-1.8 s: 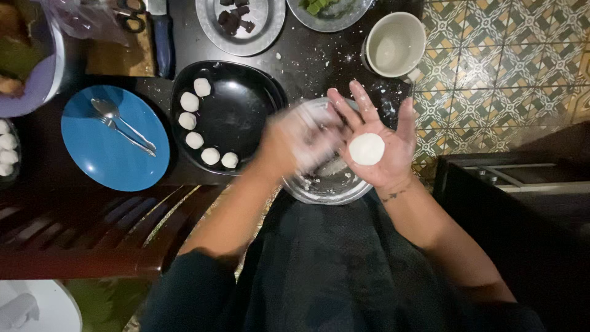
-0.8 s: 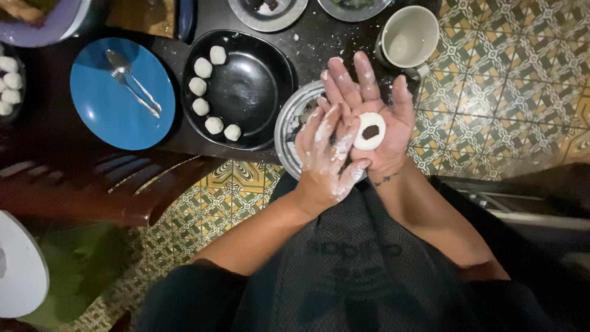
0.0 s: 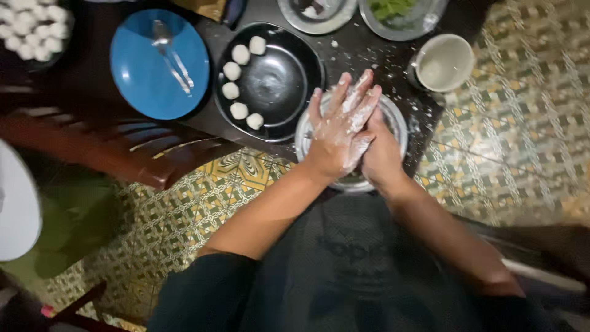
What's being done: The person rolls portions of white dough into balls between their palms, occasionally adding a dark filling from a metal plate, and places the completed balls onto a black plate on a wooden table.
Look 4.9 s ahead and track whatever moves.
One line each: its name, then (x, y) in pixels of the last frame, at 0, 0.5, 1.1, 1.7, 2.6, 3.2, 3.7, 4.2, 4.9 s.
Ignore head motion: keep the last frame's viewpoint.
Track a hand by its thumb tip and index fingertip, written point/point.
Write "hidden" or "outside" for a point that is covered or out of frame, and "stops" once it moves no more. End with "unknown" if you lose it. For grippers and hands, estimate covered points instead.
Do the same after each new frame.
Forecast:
white dough ball: hidden hidden hidden (432, 138) (433, 140) (429, 139) (430, 142) (430, 133) (395, 161)
metal mixing bowl: (351, 139) (351, 139) (360, 128) (362, 130) (363, 130) (358, 128) (356, 129) (354, 125) (347, 137)
dark plastic spoon: hidden (323, 138) (355, 139) (379, 140) (380, 165) (377, 146) (372, 135) (384, 134) (370, 149)
left hand: (376, 131)/(376, 91) (406, 182)/(427, 152) (344, 130)/(342, 127) (378, 147)/(381, 137) (370, 176)/(376, 171) (373, 155)/(375, 148) (367, 139)/(369, 131) (376, 142)/(383, 131) (337, 159)/(359, 147)
right hand: (368, 112)/(359, 89) (389, 116)/(359, 95) (417, 124)/(423, 124) (445, 127)/(432, 124) (444, 130)/(434, 125) (441, 131)/(429, 127) (443, 129)/(432, 128) (441, 118)/(432, 122) (385, 143)/(373, 140)

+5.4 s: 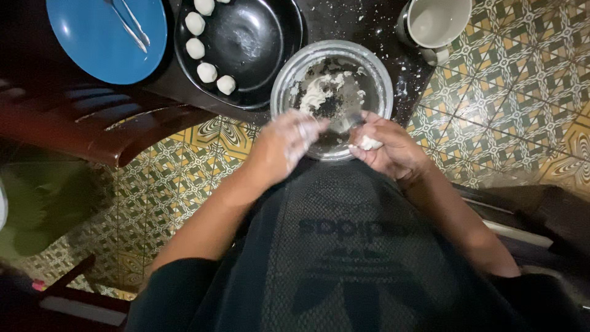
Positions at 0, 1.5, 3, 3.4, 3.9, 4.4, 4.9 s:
white dough ball: (370, 143) hidden hidden hidden outside outside outside
metal mixing bowl: (332, 101) (332, 101) (332, 101) (332, 101) (332, 101) (332, 101) (303, 89)
dark plastic spoon: (341, 123) hidden hidden hidden (280, 109) (286, 98) (294, 96)
left hand: (313, 136)/(325, 122) (284, 129)/(289, 74) (309, 132)/(320, 114) (272, 97)/(276, 82) outside (303, 126)/(296, 124) (274, 89)/(271, 76)
right hand: (361, 125)/(350, 113) (304, 74)/(284, 51) (252, 119)/(241, 85) (330, 57)/(292, 39) (335, 117)/(334, 115) (337, 141)/(364, 130) (329, 119)/(351, 104)

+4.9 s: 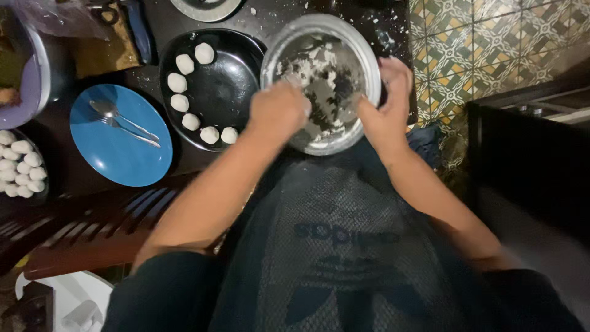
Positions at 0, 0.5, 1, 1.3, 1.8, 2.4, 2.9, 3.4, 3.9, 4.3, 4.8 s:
white dough ball: hidden hidden hidden hidden hidden hidden hidden (383, 123) (380, 112) (384, 108) (362, 115)
metal mixing bowl: (321, 85) (327, 82) (320, 89) (320, 91) (333, 88) (323, 90) (323, 90) (323, 90) (316, 103) stops
dark plastic spoon: (318, 94) (325, 88) (340, 105) (353, 113) (338, 108) (336, 112) (342, 105) (329, 131) (345, 107) (341, 111) (334, 116)
left hand: (296, 99)/(289, 88) (312, 106)/(307, 104) (337, 123)/(340, 120) (349, 128)/(356, 122) (322, 117)/(330, 108) (311, 121)/(333, 106) (317, 115)/(338, 98) (319, 127)/(316, 126) (347, 117)/(344, 113) (353, 135)/(355, 127) (315, 133)/(325, 121)
right hand: (360, 99)/(375, 73) (370, 81)/(376, 60) (369, 90)/(375, 69) (370, 91)/(373, 68) (383, 71)/(389, 50) (368, 101)/(359, 92) (374, 98)/(371, 88) (391, 115)/(387, 116) (396, 101)/(386, 104) (398, 103)/(388, 101) (368, 100)/(356, 101)

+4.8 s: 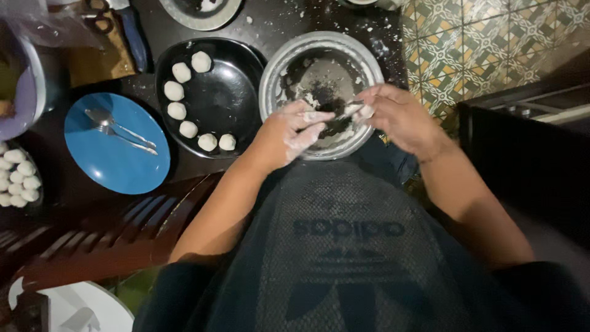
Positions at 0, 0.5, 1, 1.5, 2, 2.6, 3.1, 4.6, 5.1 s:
white dough ball: (365, 112) (374, 109) (384, 107) (389, 103) (380, 108) (381, 108) (375, 110) (366, 107) (393, 83)
metal mixing bowl: (322, 96) (322, 96) (322, 96) (325, 95) (318, 98) (322, 96) (320, 97) (346, 73) (346, 73)
dark plastic spoon: (338, 113) (338, 106) (327, 99) (337, 125) hidden hidden hidden (336, 103) (324, 89)
left hand: (320, 130)/(330, 117) (318, 125)/(332, 102) (322, 107)/(326, 98) (333, 126)/(333, 124) (336, 139)/(330, 137) (311, 130)/(307, 125) (328, 148)/(333, 142) (322, 120)/(325, 101) (333, 96)/(332, 93)
right hand: (371, 97)/(359, 98) (360, 91)/(357, 87) (391, 84)/(377, 95) (404, 83)/(392, 92) (396, 92)/(386, 98) (394, 98)/(385, 100) (386, 105)/(379, 100) (366, 85)/(353, 78) (391, 72)/(371, 57)

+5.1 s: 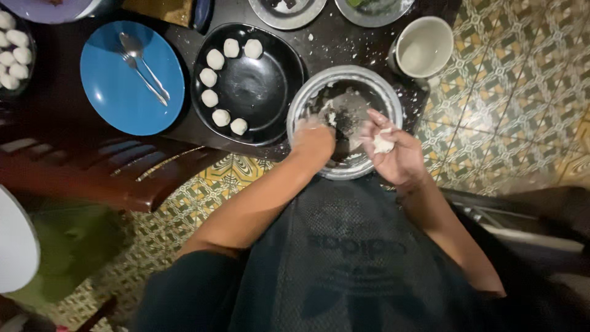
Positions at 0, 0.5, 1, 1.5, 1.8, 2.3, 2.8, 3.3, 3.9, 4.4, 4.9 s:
white dough ball: (383, 142) (379, 127) (376, 112) (359, 115) (355, 111) (357, 107) (360, 83) (396, 97) (424, 114) hidden hidden
dark filling piece: hidden hidden hidden hidden hidden outside outside (398, 93) (424, 115) hidden hidden
dark plastic spoon: (331, 129) (326, 120) (322, 113) stops
left hand: (330, 132)/(330, 130) (421, 176)/(447, 115) outside outside outside outside (324, 28)/(327, 20) (384, 126)/(400, 97) (422, 138)/(409, 111) (447, 112)/(440, 67) (448, 123)/(456, 76)
right hand: (385, 132)/(372, 114) (416, 105)/(354, 74) (409, 61)/(359, 64) (389, 76)/(347, 73) (384, 72)/(342, 69) (382, 69)/(345, 65) (398, 38)/(351, 27) (425, 59)/(388, 41) (442, 66)/(412, 45) (435, 73)/(387, 64) (424, 74)/(382, 70)

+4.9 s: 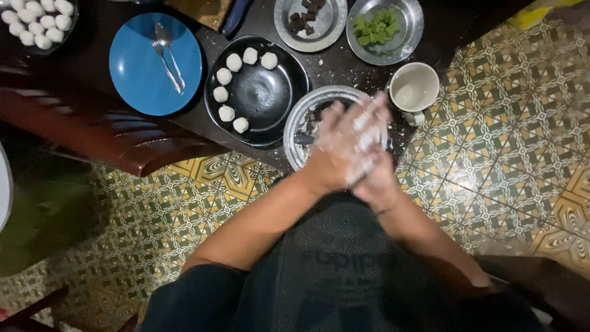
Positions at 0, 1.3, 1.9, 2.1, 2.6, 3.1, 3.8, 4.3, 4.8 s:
white dough ball: hidden (391, 154) (389, 152) (388, 151) (392, 151) (393, 154) (372, 170) stops
metal mixing bowl: (336, 135) (343, 137) (339, 138) (338, 139) (340, 141) stops
dark plastic spoon: (305, 139) hidden hidden (337, 161) (343, 175) (353, 178) (353, 154) (350, 153) (329, 170)
left hand: (381, 162)/(393, 122) (327, 153)/(320, 154) (318, 156)/(322, 156) (326, 163)/(330, 162) (336, 179)/(346, 177) (337, 183)/(350, 182) (329, 169)/(345, 159) (325, 162)/(337, 151) (323, 163)/(320, 161)
right hand: (375, 116)/(343, 104) (399, 139)/(388, 137) (397, 137)/(386, 135) (394, 137)/(384, 135) (399, 138)/(389, 135) (394, 137)/(388, 134) (368, 151)/(358, 150) (367, 149)/(358, 143) (369, 159)/(360, 145)

